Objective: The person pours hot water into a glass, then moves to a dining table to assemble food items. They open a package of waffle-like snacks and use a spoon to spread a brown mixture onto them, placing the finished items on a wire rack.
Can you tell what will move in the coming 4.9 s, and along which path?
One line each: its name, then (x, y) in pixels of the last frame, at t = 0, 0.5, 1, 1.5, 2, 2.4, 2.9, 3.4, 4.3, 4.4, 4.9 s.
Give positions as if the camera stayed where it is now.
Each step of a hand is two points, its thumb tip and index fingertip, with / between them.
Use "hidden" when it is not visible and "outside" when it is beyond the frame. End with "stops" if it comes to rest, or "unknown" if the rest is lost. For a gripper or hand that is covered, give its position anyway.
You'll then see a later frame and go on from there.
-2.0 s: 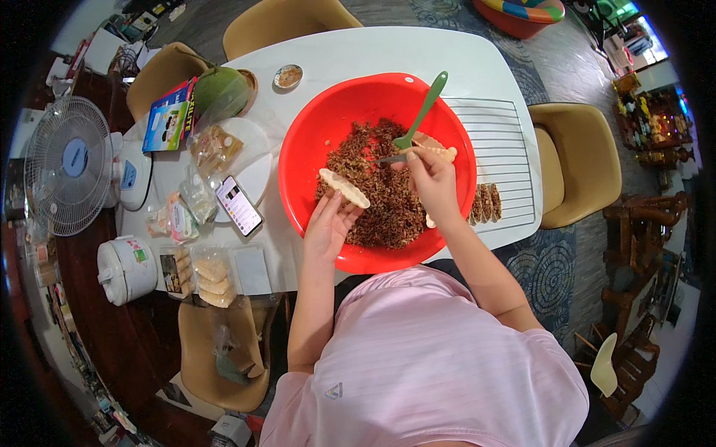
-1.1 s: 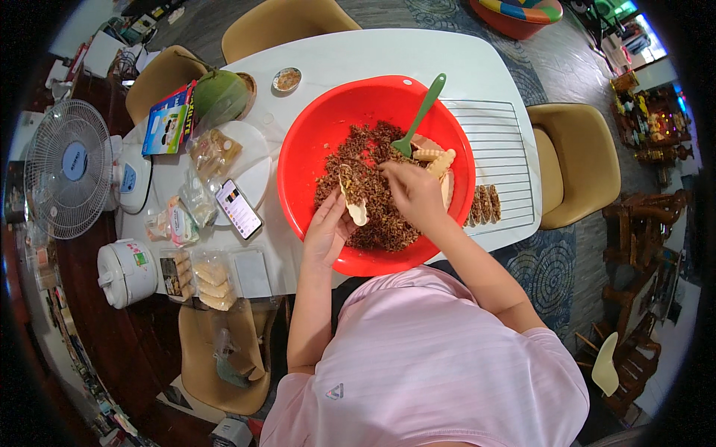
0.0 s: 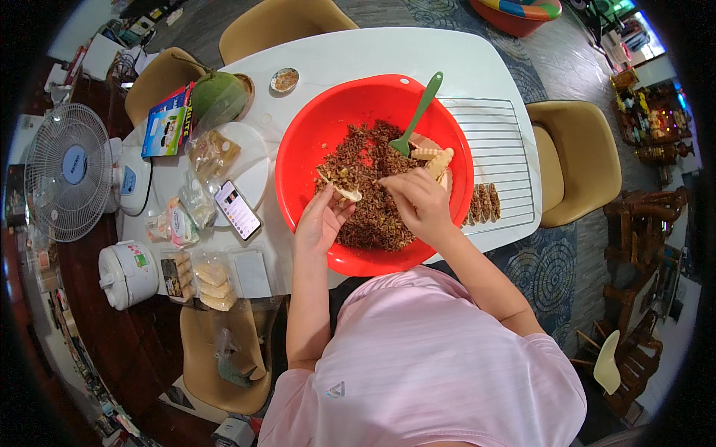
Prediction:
metal spoon: (375, 182) (368, 192) (385, 187) (382, 164) (389, 172) (378, 178) (389, 168) (395, 150) (376, 148) (380, 150) (393, 157)
boat-shaped waffle shell: (339, 186) (338, 180) (344, 180) (352, 187) (351, 188) (347, 184) (354, 191) (355, 193) (351, 189) stops
left hand: (326, 187)/(337, 183) (325, 183)/(336, 180) (333, 188)/(342, 182) (337, 190)/(346, 183) (337, 192)/(346, 184) (336, 193)/(344, 183) (340, 196)/(352, 187) (344, 200)/(353, 184) (339, 194)/(342, 177) (336, 193)/(342, 176) (329, 194)/(344, 181)
right hand: (397, 191)/(389, 179) (403, 220)/(393, 206) (429, 174)/(418, 172) (424, 155)/(415, 155) (425, 159)/(416, 161) (418, 159)/(407, 160) (426, 158)/(418, 159) (427, 148)/(417, 147) (416, 130)/(405, 134) (419, 134)/(409, 137) (429, 146)/(419, 143)

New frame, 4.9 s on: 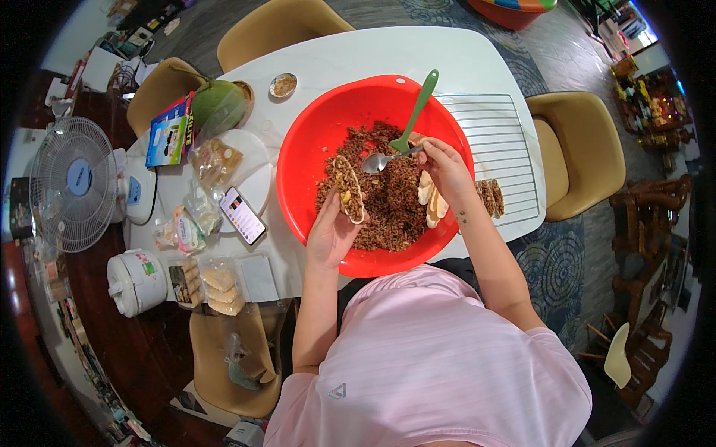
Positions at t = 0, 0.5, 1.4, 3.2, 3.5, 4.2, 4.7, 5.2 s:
metal spoon: (392, 158) hidden hidden hidden hidden (364, 156) (379, 186) (389, 158)
boat-shaped waffle shell: (349, 190) (343, 190) (477, 167) (506, 194) stops
boat-shaped waffle shell: hidden (444, 192) (444, 192) (324, 186) (303, 212) (296, 207) (300, 207) (338, 194)
left hand: (330, 197)/(344, 184) (331, 198)/(339, 181) (388, 191)/(387, 172) (324, 185)/(326, 182) (293, 210)/(308, 201) (291, 214)/(298, 200) (298, 215)/(303, 202) (330, 200)/(335, 192)
right hand: (427, 145)/(417, 143) (398, 236)/(394, 226) (488, 197)/(506, 175) (400, 238)/(400, 223) (396, 240)/(397, 234) (368, 151)/(367, 150) (383, 175)/(380, 182) (401, 154)/(394, 155)

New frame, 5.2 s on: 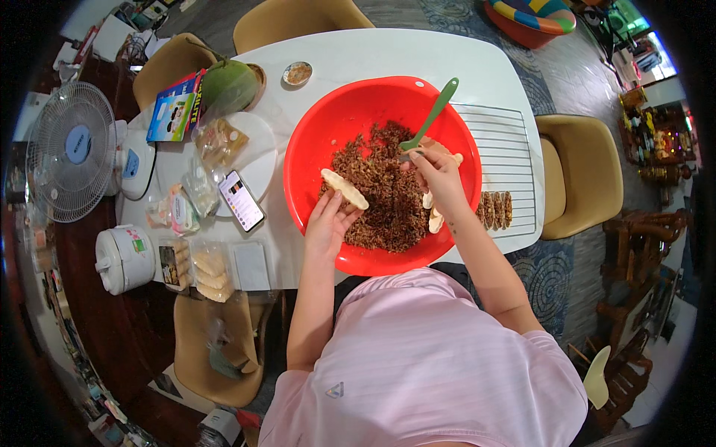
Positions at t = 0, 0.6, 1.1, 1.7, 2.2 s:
metal spoon: (401, 159) (368, 178) (386, 185) (397, 167) (377, 184)
boat-shaped waffle shell: (345, 189) (360, 191) (330, 190) (345, 177) (346, 168)
left hand: (336, 194)/(341, 186) (346, 189)/(355, 185) (318, 195)/(328, 186) (332, 181)/(343, 176) (332, 171)/(344, 168)
right hand: (413, 156)/(405, 156) (394, 201)/(389, 189) (392, 175)/(390, 177) (410, 168)/(404, 161) (409, 214)/(401, 202)

